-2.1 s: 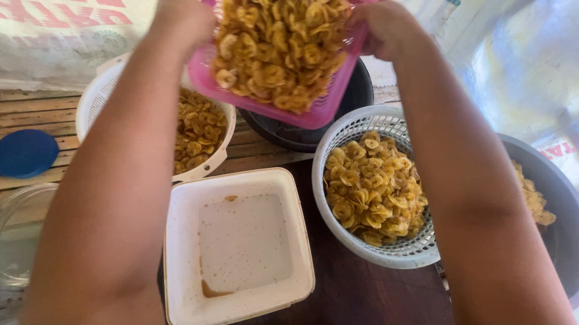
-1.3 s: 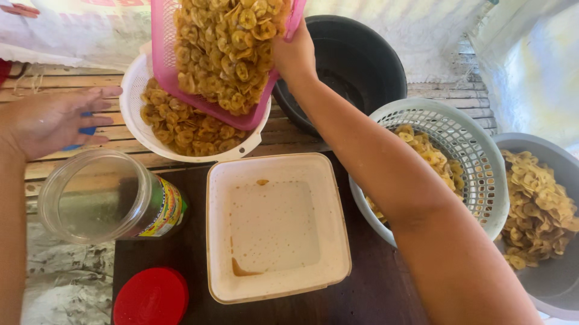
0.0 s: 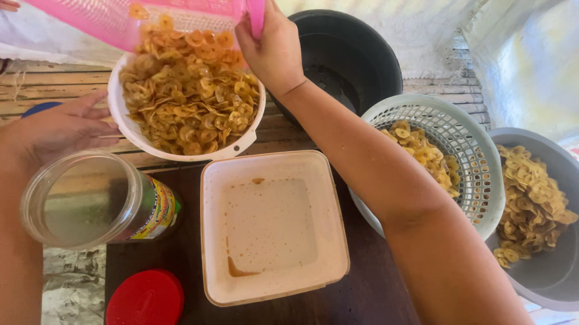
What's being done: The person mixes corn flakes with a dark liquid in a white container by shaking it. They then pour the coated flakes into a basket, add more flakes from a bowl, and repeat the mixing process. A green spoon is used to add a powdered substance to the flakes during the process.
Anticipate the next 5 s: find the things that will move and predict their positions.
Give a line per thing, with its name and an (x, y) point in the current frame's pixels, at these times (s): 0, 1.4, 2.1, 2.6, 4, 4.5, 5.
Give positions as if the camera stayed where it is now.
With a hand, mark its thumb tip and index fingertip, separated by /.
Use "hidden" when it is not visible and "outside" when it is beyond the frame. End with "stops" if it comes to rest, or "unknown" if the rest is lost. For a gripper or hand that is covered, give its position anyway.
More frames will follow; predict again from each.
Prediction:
pink rectangular basket: (163, 16) (272, 4) (335, 34) (337, 48) (330, 57) (337, 62) (340, 52)
pale blue round colander: (432, 167) (432, 167) (412, 170) (423, 168) (477, 98) (453, 56) outside
left hand: (113, 125)/(113, 91) outside (278, 55)/(267, 43) (285, 88)/(286, 91) (285, 100)/(269, 54) (286, 95)/(268, 51) (283, 98)/(270, 49)

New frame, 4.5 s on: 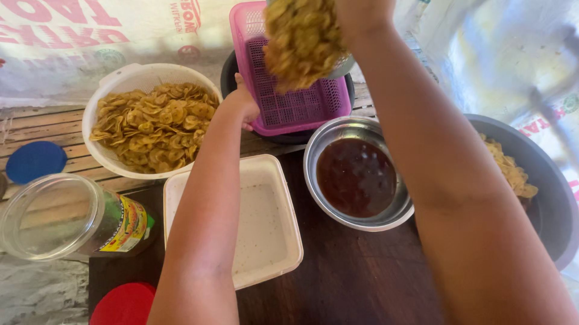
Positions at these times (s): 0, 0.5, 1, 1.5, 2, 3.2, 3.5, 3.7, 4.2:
pink rectangular basket: (289, 77) (290, 68) (290, 72) (282, 91) stops
pale blue round colander: (359, 57) (300, 7) (311, 20) (318, 33) hidden outside outside outside outside
steel bowl: (359, 173) (359, 173) (359, 173) (359, 173) (359, 176) (107, 105) (44, 120) (37, 114) (19, 108)
left hand: (251, 111)/(231, 73) (248, 114)/(231, 71) (247, 117)/(229, 75) (255, 39)/(253, 37) unknown

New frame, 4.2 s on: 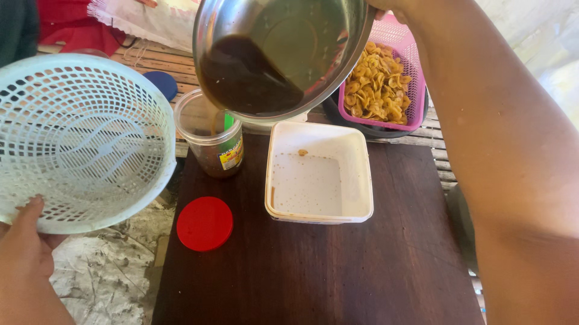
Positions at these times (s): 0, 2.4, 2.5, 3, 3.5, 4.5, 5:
pale blue round colander: (80, 144) (116, 97) (155, 76) (461, 133) (456, 180) stops
steel bowl: (282, 45) (360, 78) (427, 93) (437, 192) hidden hidden hidden
white square container: (318, 172) (318, 172) (318, 172) (318, 172) (318, 172) (328, 184) (335, 183)
left hand: (36, 201)/(36, 202) (75, 138)/(80, 135) (101, 115)/(105, 112) (394, 123)/(387, 127) (418, 153)/(390, 130) (291, 164)/(282, 148) (299, 166)/(290, 151)
right hand: (334, 4)/(339, 14) (421, 71)/(416, 61) (478, 91)/(474, 83) (469, 185)/(462, 184) (500, 191)/(503, 183) (478, 234)/(484, 224) (472, 228)/(470, 218)

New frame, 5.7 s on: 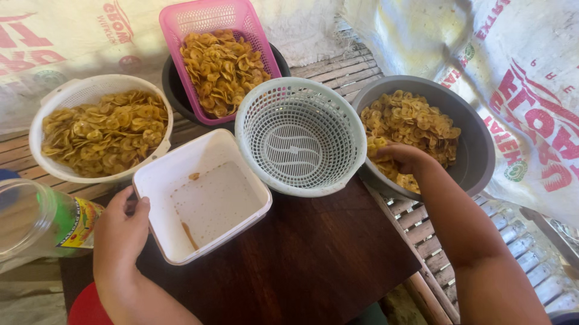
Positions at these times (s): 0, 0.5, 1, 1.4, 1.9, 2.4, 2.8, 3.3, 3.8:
handful of yellow flakes: (384, 155) (424, 108) (210, 158) (208, 206) stops
handful of yellow flakes: hidden hidden hidden hidden hidden hidden hidden (385, 158) (430, 113)
right hand: (375, 156)/(375, 153) (423, 96)/(412, 93) (199, 164)/(188, 137) (192, 200)/(177, 186) (382, 102)/(378, 97) (375, 156)/(382, 154) (364, 159)/(366, 155) (375, 154)/(374, 142) (433, 99)/(428, 96)

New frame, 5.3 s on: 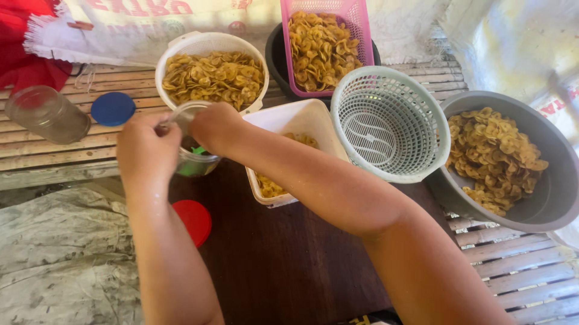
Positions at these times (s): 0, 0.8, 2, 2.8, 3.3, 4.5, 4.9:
clear plastic jar with yellow label: (194, 144) (211, 143) (209, 143) (210, 142) (210, 142) (203, 141) (202, 141)
green measuring spoon: (195, 155) (209, 156) (207, 144) (294, 121) (299, 119) (220, 132) (276, 120)
left hand: (173, 124)/(167, 115) (193, 129)/(185, 120) (191, 127)/(183, 120) (189, 125)/(179, 115) (190, 123)/(180, 114) (183, 122)/(173, 114) (178, 122)/(169, 113)
right hand: (205, 135)/(204, 135) (220, 154)/(217, 157) (220, 142)/(223, 146) (337, 120)/(329, 122) (333, 130)/(327, 120) (260, 117)/(254, 120) (321, 114)/(313, 116)

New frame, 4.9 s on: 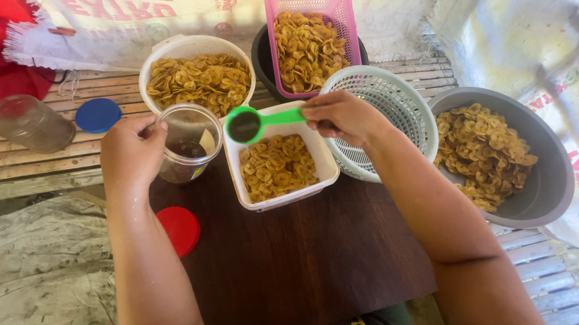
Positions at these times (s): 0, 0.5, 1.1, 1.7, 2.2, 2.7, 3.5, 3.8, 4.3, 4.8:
white square container: (280, 158) (280, 158) (280, 158) (260, 138) (260, 117) (257, 130) (260, 126) (257, 115) (260, 118) (263, 115)
clear plastic jar with yellow label: (187, 144) (180, 144) (151, 142) (139, 137) stops
green measuring spoon: (261, 121) (271, 118) (158, 153) stops
left hand: (164, 124)/(154, 116) (152, 124)/(150, 119) (103, 117)/(95, 114) (211, 137)/(208, 132) (216, 131)/(207, 113) (212, 146)/(201, 124) (216, 150)/(205, 127) (216, 157)/(195, 126) (218, 154)/(201, 125) (212, 141)/(206, 123)
right hand: (308, 114)/(300, 116) (308, 126)/(299, 117) (252, 128)/(253, 110) (304, 134)/(316, 93) (319, 119)/(315, 77) (318, 134)/(313, 96) (320, 135)/(314, 97) (324, 132)/(320, 93) (321, 134)/(317, 97) (319, 134)/(317, 98)

